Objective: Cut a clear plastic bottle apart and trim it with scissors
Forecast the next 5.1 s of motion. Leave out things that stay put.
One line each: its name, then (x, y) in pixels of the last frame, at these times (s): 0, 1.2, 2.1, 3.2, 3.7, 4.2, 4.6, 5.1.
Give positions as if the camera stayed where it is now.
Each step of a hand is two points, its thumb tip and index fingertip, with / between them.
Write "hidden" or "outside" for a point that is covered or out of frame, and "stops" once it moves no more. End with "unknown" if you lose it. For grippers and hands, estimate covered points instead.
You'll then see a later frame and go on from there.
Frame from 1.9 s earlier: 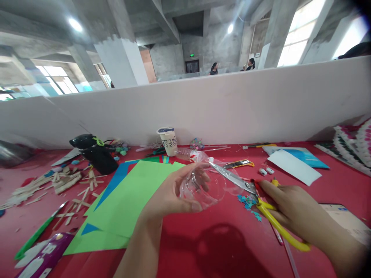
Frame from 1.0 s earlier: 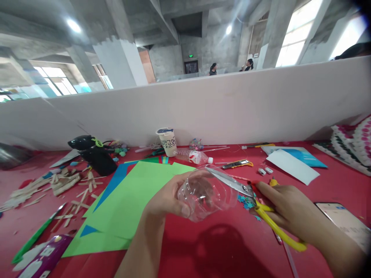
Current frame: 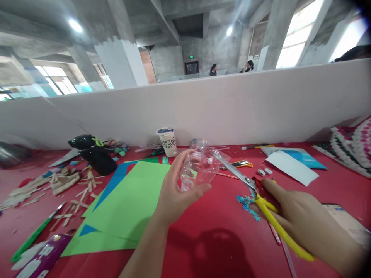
clear plastic bottle top: (199, 170) (195, 178) (201, 183) (202, 191) (196, 193) (196, 200) (200, 205) (202, 206)
scissors with yellow and red handles: (254, 189) (251, 192) (252, 192) (252, 193) (252, 193) (251, 198) stops
thin clear plastic strip: hidden hidden hidden (224, 156) (215, 182) (224, 198) (228, 207) (239, 212)
left hand: (207, 185)/(193, 153) (202, 199)/(196, 159) (203, 207)/(203, 165) (197, 212)/(211, 178) (186, 207)/(210, 180) (179, 207)/(213, 196) (177, 207)/(215, 202) (182, 202)/(223, 194)
right hand: (257, 198)/(262, 197) (251, 199)/(258, 199) (253, 200)/(259, 198) (253, 203)/(260, 198) (250, 206)/(262, 204) (251, 209)/(262, 207) (250, 211)/(263, 207) (250, 208)/(262, 207)

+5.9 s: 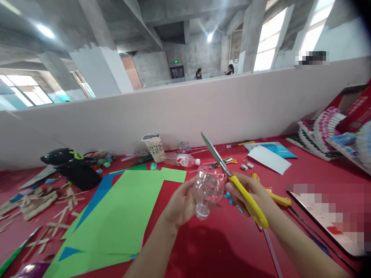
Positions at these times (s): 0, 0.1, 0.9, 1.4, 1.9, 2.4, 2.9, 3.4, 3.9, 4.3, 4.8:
clear plastic bottle top: (208, 191) (213, 187) (186, 175) (189, 177) (186, 177) (185, 178) (183, 181) (185, 184) (188, 188) (183, 184) (187, 177)
scissors with yellow and red handles: (229, 173) (233, 169) (234, 179) (232, 182) (233, 182) (230, 183) (233, 182) (233, 184) (232, 184) (236, 183) (231, 182)
left hand: (197, 177)/(213, 175) (200, 177)/(209, 169) (200, 187)/(186, 162) (202, 189)/(187, 163) (198, 191)/(187, 165) (197, 193)/(187, 164) (189, 200)/(188, 167) (191, 204)/(190, 169) (191, 211)/(192, 172) (187, 204)/(189, 170) (195, 191)/(184, 163)
right hand: (222, 183)/(234, 191) (223, 179)/(235, 188) (231, 190)/(241, 184) (234, 191)/(241, 189) (235, 191)/(240, 184) (230, 192)/(240, 190) (234, 191)/(240, 187) (234, 193)/(240, 184) (231, 194)/(241, 189) (237, 193)/(242, 186) (233, 191)/(238, 183)

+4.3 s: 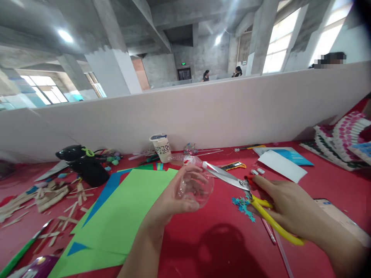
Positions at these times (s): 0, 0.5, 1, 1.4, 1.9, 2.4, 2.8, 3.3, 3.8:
clear plastic bottle top: (195, 188) (198, 180) (196, 182) (196, 189) (195, 190) (197, 194) (199, 201) (196, 207) (193, 212)
scissors with yellow and red handles: (249, 189) (242, 187) (241, 187) (243, 189) (244, 191) (245, 192) (245, 194) (244, 196) (243, 198)
left hand: (200, 210)/(200, 173) (206, 196)/(195, 165) (206, 197)/(197, 167) (204, 210)/(200, 172) (201, 215)/(200, 175) (198, 221)/(201, 177) (198, 233)/(205, 186) (189, 239)/(208, 195) (175, 243)/(208, 203)
right hand: (250, 200)/(256, 193) (245, 198)/(251, 189) (248, 196)/(252, 194) (242, 200)/(252, 195) (242, 201)/(254, 197) (244, 202)/(256, 198) (245, 203)/(256, 200) (242, 206)/(256, 202) (242, 210)/(254, 206)

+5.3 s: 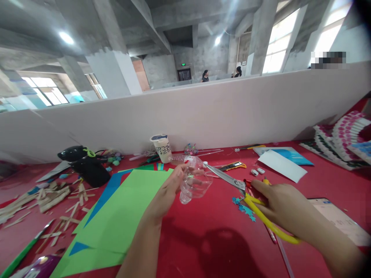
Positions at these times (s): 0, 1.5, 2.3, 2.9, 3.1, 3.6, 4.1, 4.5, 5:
clear plastic bottle top: (195, 180) (196, 186) (194, 177) (202, 184) (203, 185) (203, 188) (201, 188) (194, 179) (198, 178)
scissors with yellow and red handles: (244, 189) (247, 190) (254, 174) (245, 188) (246, 189) (247, 189) (247, 188) (251, 187) (254, 188)
left hand: (184, 173)/(193, 168) (197, 212)/(199, 176) (201, 191)/(196, 167) (204, 204)/(205, 171) (202, 208)/(204, 172) (201, 211)/(204, 173) (198, 213)/(205, 173) (191, 176)/(199, 171) (199, 177)/(202, 168)
right hand: (247, 197)/(258, 199) (249, 200)/(261, 201) (248, 186)/(259, 189) (244, 196)/(252, 192) (246, 198)/(251, 191) (249, 197)/(257, 194) (247, 196)/(257, 197) (249, 202)/(254, 203) (254, 200)/(264, 212)

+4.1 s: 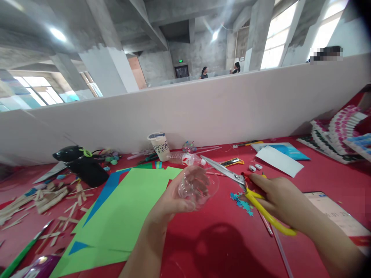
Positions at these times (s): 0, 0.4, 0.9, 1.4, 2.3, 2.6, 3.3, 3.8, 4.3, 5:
clear plastic bottle top: (197, 185) (190, 176) (195, 175) (204, 177) (253, 166) (257, 168) (247, 181) (246, 181) (242, 180) (228, 184)
scissors with yellow and red handles: (244, 184) (248, 183) (250, 184) (257, 163) (285, 144) (292, 143) (276, 154) (275, 154) (270, 153) (264, 158)
left hand: (194, 209)/(201, 170) (188, 173)/(196, 168) (195, 174)/(199, 165) (214, 189)/(195, 163) (238, 236)/(240, 217) outside/(273, 248) outside outside outside (237, 197)/(224, 171)
right hand: (244, 192)/(254, 192) (245, 198)/(251, 198) (249, 196)/(260, 207) (248, 178)/(259, 199) (262, 159)/(257, 160) (270, 158)/(263, 157) (259, 171)/(257, 179) (257, 169)/(260, 181) (251, 168)/(249, 175) (249, 170)/(255, 188)

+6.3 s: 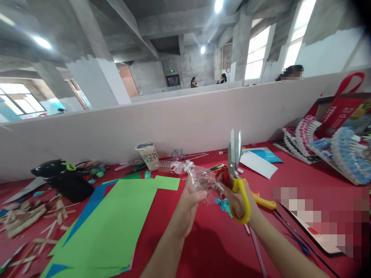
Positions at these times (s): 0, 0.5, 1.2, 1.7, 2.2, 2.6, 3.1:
clear plastic bottle top: (202, 179) (180, 171) (165, 167) (170, 171) (169, 171) stops
scissors with yellow and red handles: (234, 172) (217, 184) (213, 200) (205, 206) (203, 209) (204, 212) (203, 214)
left hand: (206, 190)/(206, 172) (180, 177)/(179, 161) (162, 174)/(163, 159) (169, 179)/(169, 161) (167, 182)/(168, 162) stops
right hand: (215, 179)/(215, 183) (210, 194)/(215, 192) (211, 211)/(222, 221) (204, 216)/(210, 225) (202, 224)/(204, 228) (200, 223)/(211, 228) (201, 229)/(213, 233)

